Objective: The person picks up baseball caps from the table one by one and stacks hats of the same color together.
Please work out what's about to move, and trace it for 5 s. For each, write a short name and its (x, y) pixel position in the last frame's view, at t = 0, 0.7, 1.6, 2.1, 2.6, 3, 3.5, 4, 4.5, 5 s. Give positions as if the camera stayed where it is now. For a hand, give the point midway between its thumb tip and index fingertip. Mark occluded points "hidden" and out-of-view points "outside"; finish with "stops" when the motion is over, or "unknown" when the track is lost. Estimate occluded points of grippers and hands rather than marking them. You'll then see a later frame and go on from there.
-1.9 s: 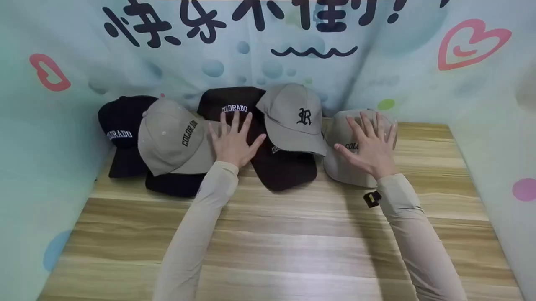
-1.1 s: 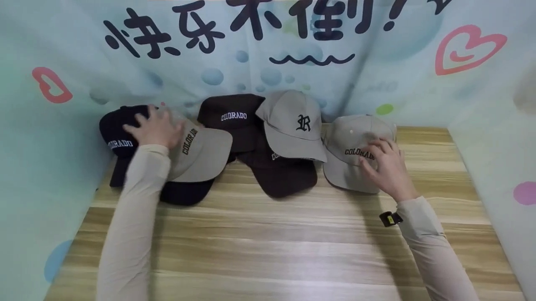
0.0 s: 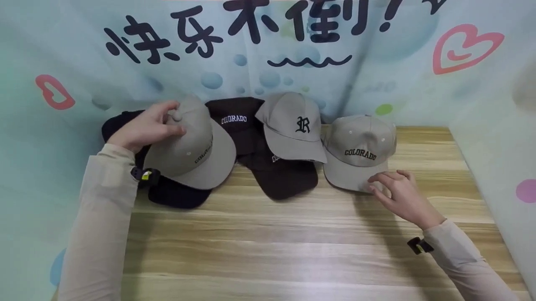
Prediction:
beige COLORADO cap: (192, 144) (270, 207) (323, 222) (320, 214) stops
beige COLORADO cap: (358, 152) (358, 152) (358, 152) (358, 152) (358, 152) (356, 146) (359, 148) (365, 143) (377, 123) (373, 149)
left hand: (185, 119) (260, 175) (334, 181) (327, 168) (313, 180) (288, 221) (287, 230) (286, 231) (284, 233) (281, 231)
right hand: (369, 179) (376, 182) (376, 174) (370, 159) (377, 136) (369, 114) (371, 108) (376, 111) (395, 93) (395, 114)

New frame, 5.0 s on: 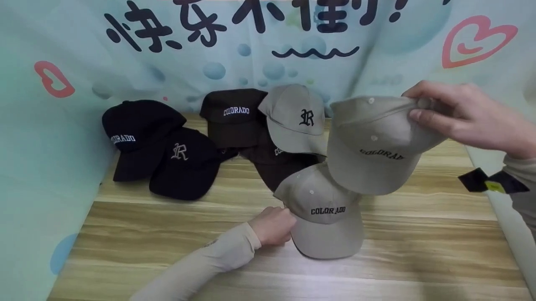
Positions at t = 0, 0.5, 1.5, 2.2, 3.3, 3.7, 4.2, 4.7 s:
beige COLORADO cap: (381, 142) (345, 204) (325, 212) (336, 213) stops
beige cap with R logo: (296, 119) (296, 119) (296, 119) (296, 119) (296, 119) (294, 124) (296, 129) (297, 137)
left hand: (283, 225) (283, 223) (293, 232) (294, 233) (304, 232) stops
right hand: (404, 107) (353, 175) (319, 161) (334, 161) (310, 89) (300, 92) (299, 95) (294, 103)

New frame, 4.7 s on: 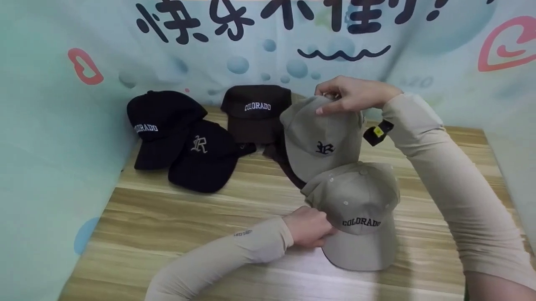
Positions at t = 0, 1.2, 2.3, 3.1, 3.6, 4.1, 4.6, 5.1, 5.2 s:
beige cap with R logo: (322, 139) (363, 227) (358, 229) (372, 231) (389, 216) (395, 210) stops
brown COLORADO cap: (283, 161) (283, 161) (283, 161) (318, 141) (322, 133) (324, 133) (321, 131) (295, 124) (295, 126)
left hand: (320, 231) (292, 230) (286, 217) (293, 130) (298, 110) (300, 106) (297, 97) (301, 85) (304, 89)
right hand: (319, 103) (351, 186) (349, 180) (347, 187) (368, 170) (352, 172) (328, 179) (321, 190) (321, 192)

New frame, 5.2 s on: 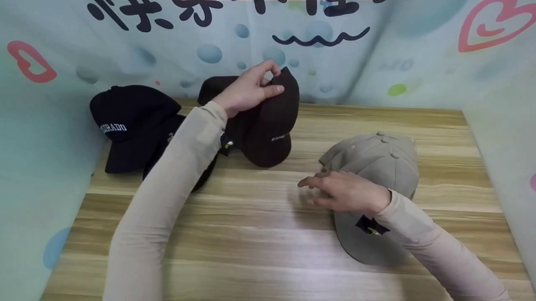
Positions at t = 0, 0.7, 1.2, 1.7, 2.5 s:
brown COLORADO cap: (270, 120) (285, 171) (280, 165) stops
brown COLORADO cap: (217, 92) (217, 92) (217, 92) (217, 92) (245, 104)
left hand: (280, 79) (297, 124) (285, 113) (279, 110) (236, 83)
right hand: (302, 188) (299, 210) (290, 204) (288, 202) (349, 186)

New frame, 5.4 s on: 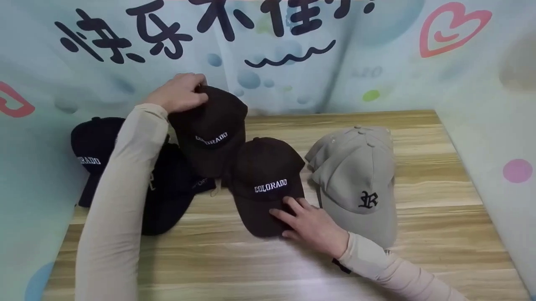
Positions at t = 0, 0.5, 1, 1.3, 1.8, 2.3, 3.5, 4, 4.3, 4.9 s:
brown COLORADO cap: (266, 185) (270, 174) (275, 175) (275, 175) hidden hidden hidden hidden hidden hidden
brown COLORADO cap: (210, 130) (195, 124) (213, 159) (252, 178) (274, 180) (273, 179) (268, 177) stops
navy cap with R logo: (167, 189) (167, 189) (167, 189) (167, 189) (167, 189) (167, 189) (167, 189) (167, 189) (167, 189) (152, 185)
left hand: (203, 87) (202, 84) (234, 119) (270, 137) (294, 136) (293, 139) (206, 145) (134, 122) (152, 125) (180, 141)
right hand: (274, 216) (271, 205) (289, 207) (292, 212) (289, 214) (280, 217) (291, 210) (322, 192) (323, 197) (330, 199)

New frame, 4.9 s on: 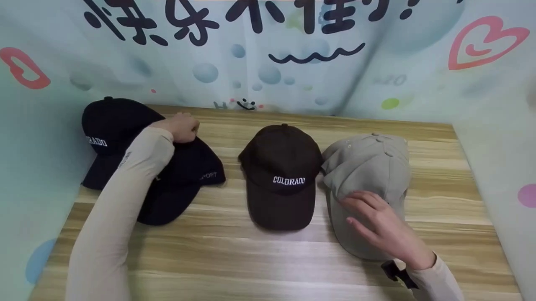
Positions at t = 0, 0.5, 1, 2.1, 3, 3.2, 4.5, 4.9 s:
navy cap with R logo: (178, 176) (172, 173) (193, 176) (205, 190) (209, 186) (206, 188) (206, 188) (200, 183)
black COLORADO cap: (113, 135) (113, 135) (113, 135) (113, 135) (113, 135) (113, 135) (133, 151) (126, 150)
left hand: (194, 129) (185, 127) (183, 129) (201, 137) (216, 129) (210, 122) (129, 111) (117, 102)
right hand: (342, 204) (346, 199) (347, 199) (352, 199) (370, 171) (356, 176) (229, 233) (222, 225)

